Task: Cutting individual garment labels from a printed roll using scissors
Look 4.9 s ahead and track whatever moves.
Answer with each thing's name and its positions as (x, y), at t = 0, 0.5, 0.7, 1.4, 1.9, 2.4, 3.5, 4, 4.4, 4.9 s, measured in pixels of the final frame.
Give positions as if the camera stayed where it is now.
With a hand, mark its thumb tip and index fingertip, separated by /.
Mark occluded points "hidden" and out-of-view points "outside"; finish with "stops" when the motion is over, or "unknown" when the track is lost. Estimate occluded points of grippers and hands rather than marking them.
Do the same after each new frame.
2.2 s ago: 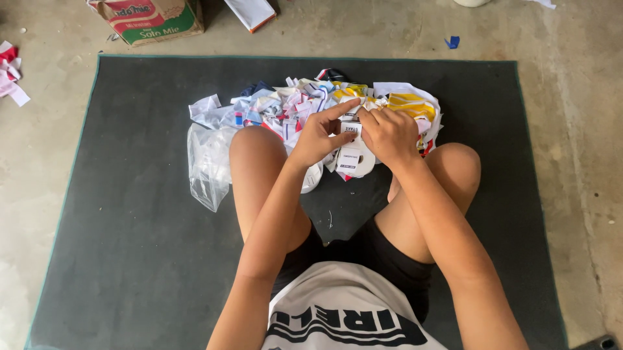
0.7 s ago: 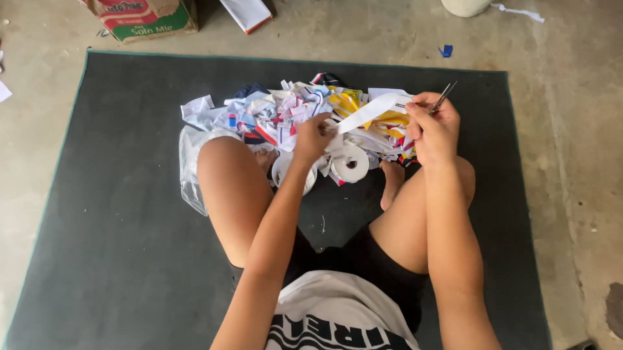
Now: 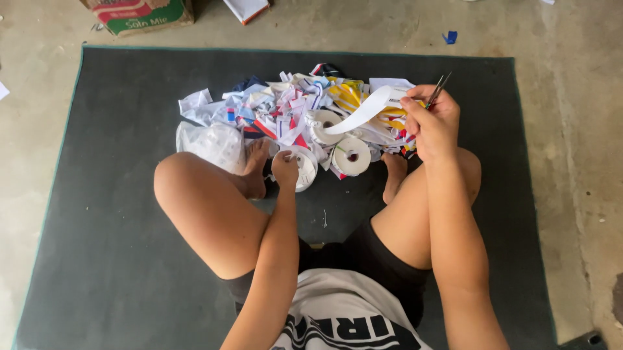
white printed label strip: (368, 110) (368, 109) (364, 110) (347, 96) (338, 112) (339, 120) (342, 83) (343, 96) (348, 103) (352, 109)
small thread snips: (437, 91) (440, 92) (434, 90) (381, 109) (374, 120) (379, 102) (400, 51) (394, 67) (373, 82) (361, 92)
left hand: (293, 158)/(290, 153) (277, 165)/(264, 152) (278, 152)/(270, 143) (341, 95)/(339, 61) (340, 115)/(334, 80) (341, 125)/(338, 89) (341, 84)/(339, 50) (345, 104)/(341, 57) (351, 114)/(348, 69) (357, 116)/(355, 72)
right hand: (403, 99)/(409, 92) (407, 98)/(414, 92) (401, 98)/(407, 91) (357, 119)/(363, 118) (355, 130)/(356, 120) (368, 108)/(379, 90) (398, 51)/(404, 35) (391, 83)/(396, 59) (381, 83)/(376, 75) (377, 94)/(366, 86)

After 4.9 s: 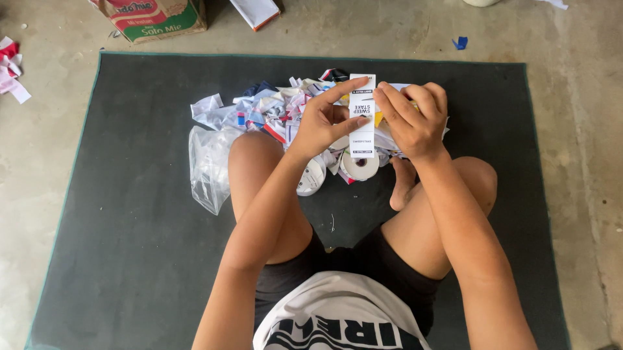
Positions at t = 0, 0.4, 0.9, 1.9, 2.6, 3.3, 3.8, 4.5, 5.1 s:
small thread snips: (371, 98) (370, 98) (369, 98) (368, 98) (366, 99) (365, 99) (363, 100) (363, 98) (417, 100)
right hand: (388, 101)/(377, 93) (385, 100)/(375, 92) (385, 99)/(374, 91) (383, 103)/(374, 93) (375, 100)/(369, 96) (375, 101)/(368, 98) (373, 103)/(367, 98) (375, 104)/(366, 100) (410, 85)/(415, 61)

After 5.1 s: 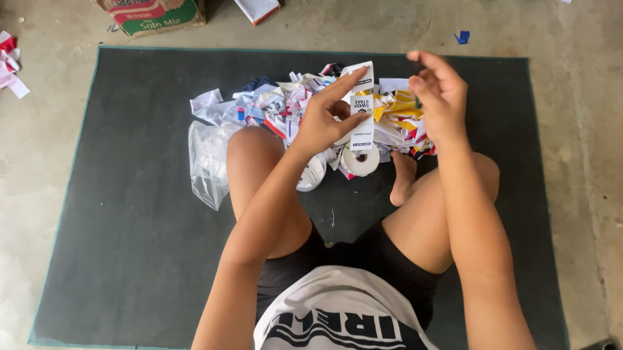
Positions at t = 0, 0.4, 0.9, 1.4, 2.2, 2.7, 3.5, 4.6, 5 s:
white printed label strip: (361, 105) (365, 103) (389, 78) (396, 83) (399, 86) (402, 85) (382, 97) (352, 88) (351, 87)
small thread snips: (419, 93) (380, 97) (418, 86) (433, 79) (434, 86) (434, 85) (412, 99) (373, 129) (380, 131)
left hand: (367, 116)/(364, 70) (368, 123)/(371, 75) (364, 110)/(355, 69) (335, 114)/(340, 112) (289, 155)/(289, 155) (295, 163)/(294, 163) (352, 130)/(340, 102) (314, 72)/(324, 49) (295, 72)/(311, 60)
right hand: (411, 78)/(417, 54) (378, 105)/(373, 82) (414, 77)/(414, 56) (429, 75)/(431, 53) (432, 78)/(435, 56) (430, 79)/(434, 57) (406, 92)/(405, 68) (374, 140)/(362, 120) (383, 143)/(373, 122)

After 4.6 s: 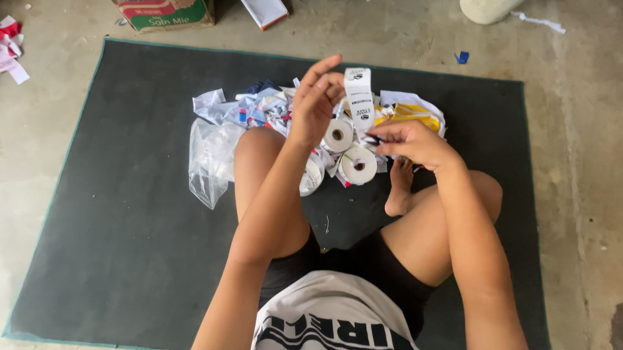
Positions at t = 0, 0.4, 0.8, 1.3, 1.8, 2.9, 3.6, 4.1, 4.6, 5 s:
white printed label strip: (360, 99) (360, 98) (317, 77) (365, 112) (378, 104) (357, 111) (361, 117) stops
small thread snips: (377, 140) (383, 143) (417, 135) (390, 123) (392, 128) (406, 114) (413, 104) (409, 100) (389, 102) (388, 100)
left hand: (326, 80)/(337, 60) (309, 79)/(325, 69) (185, 53)/(206, 31) (344, 97)/(330, 68) (365, 100)/(372, 78) (363, 112)/(361, 73) (367, 115)/(374, 90) (369, 119)/(374, 91) (370, 120)/(365, 80) (366, 114)/(354, 88)
right hand: (377, 151)/(367, 130) (385, 154)/(376, 133) (427, 144)/(423, 134) (391, 138)/(385, 113) (386, 132)/(383, 111) (405, 106)/(395, 96) (400, 107)/(406, 85) (402, 103)/(406, 87) (398, 105)/(398, 94) (396, 104)/(399, 93)

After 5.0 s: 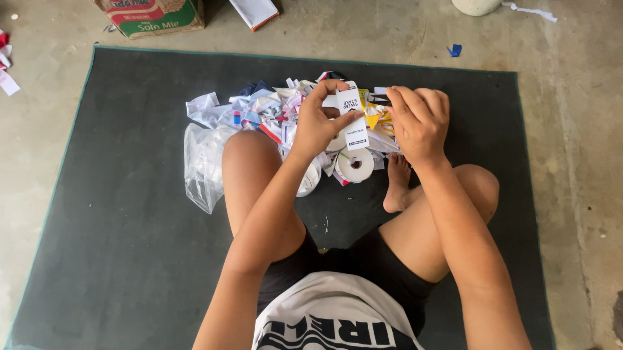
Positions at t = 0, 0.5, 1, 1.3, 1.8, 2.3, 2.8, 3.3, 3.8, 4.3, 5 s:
white printed label strip: (352, 117) (355, 115) (359, 119) (359, 120) (350, 114) (343, 103) (353, 102) (350, 115) (357, 122) (359, 127) (359, 127)
small thread snips: (379, 98) (383, 96) (373, 104) (373, 104) (374, 104) (375, 105) (379, 104) (391, 99) (377, 104) (371, 110) (369, 110)
left hand: (357, 113)/(345, 87) (363, 119)/(351, 76) (365, 124)/(360, 79) (365, 121)/(360, 81) (356, 111)/(353, 84) (349, 106)/(342, 90) (359, 110)/(352, 86) (353, 108)/(354, 87) (363, 120)/(361, 87) (362, 126)/(361, 90) (363, 128)/(362, 91)
right hand: (387, 102)/(389, 91) (384, 104)/(390, 88) (381, 109)/(380, 97) (382, 109)/(379, 98) (382, 109)/(380, 96) (381, 111)/(381, 96) (384, 110)/(387, 95) (391, 106)/(399, 88) (386, 108)/(385, 95) (382, 109)/(376, 101) (383, 110)/(376, 105)

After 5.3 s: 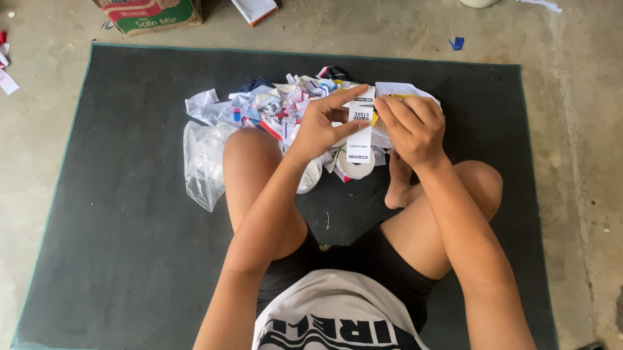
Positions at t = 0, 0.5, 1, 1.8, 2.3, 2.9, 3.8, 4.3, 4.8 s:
white printed label strip: (360, 123) (360, 124) (360, 125) (362, 126) (363, 127) (362, 128) (362, 122) (381, 101) (381, 119)
small thread snips: (369, 107) (368, 107) (368, 107) (367, 109) (366, 109) (365, 111) (386, 120) (419, 102) (427, 100)
left hand: (364, 124)/(363, 88) (364, 124)/(363, 88) (367, 126)/(366, 89) (368, 128)/(368, 90) (368, 129)/(367, 92) (368, 129)/(367, 93) (369, 133)/(376, 94) (355, 139)/(361, 114) (333, 149)/(329, 146)
right hand: (383, 107)/(375, 101) (386, 108)/(375, 101) (387, 110)/(374, 103) (380, 111)/(373, 104) (381, 112)/(373, 106) (381, 116)/(370, 105) (381, 120)/(373, 101) (415, 95)/(415, 78) (423, 100)/(425, 85)

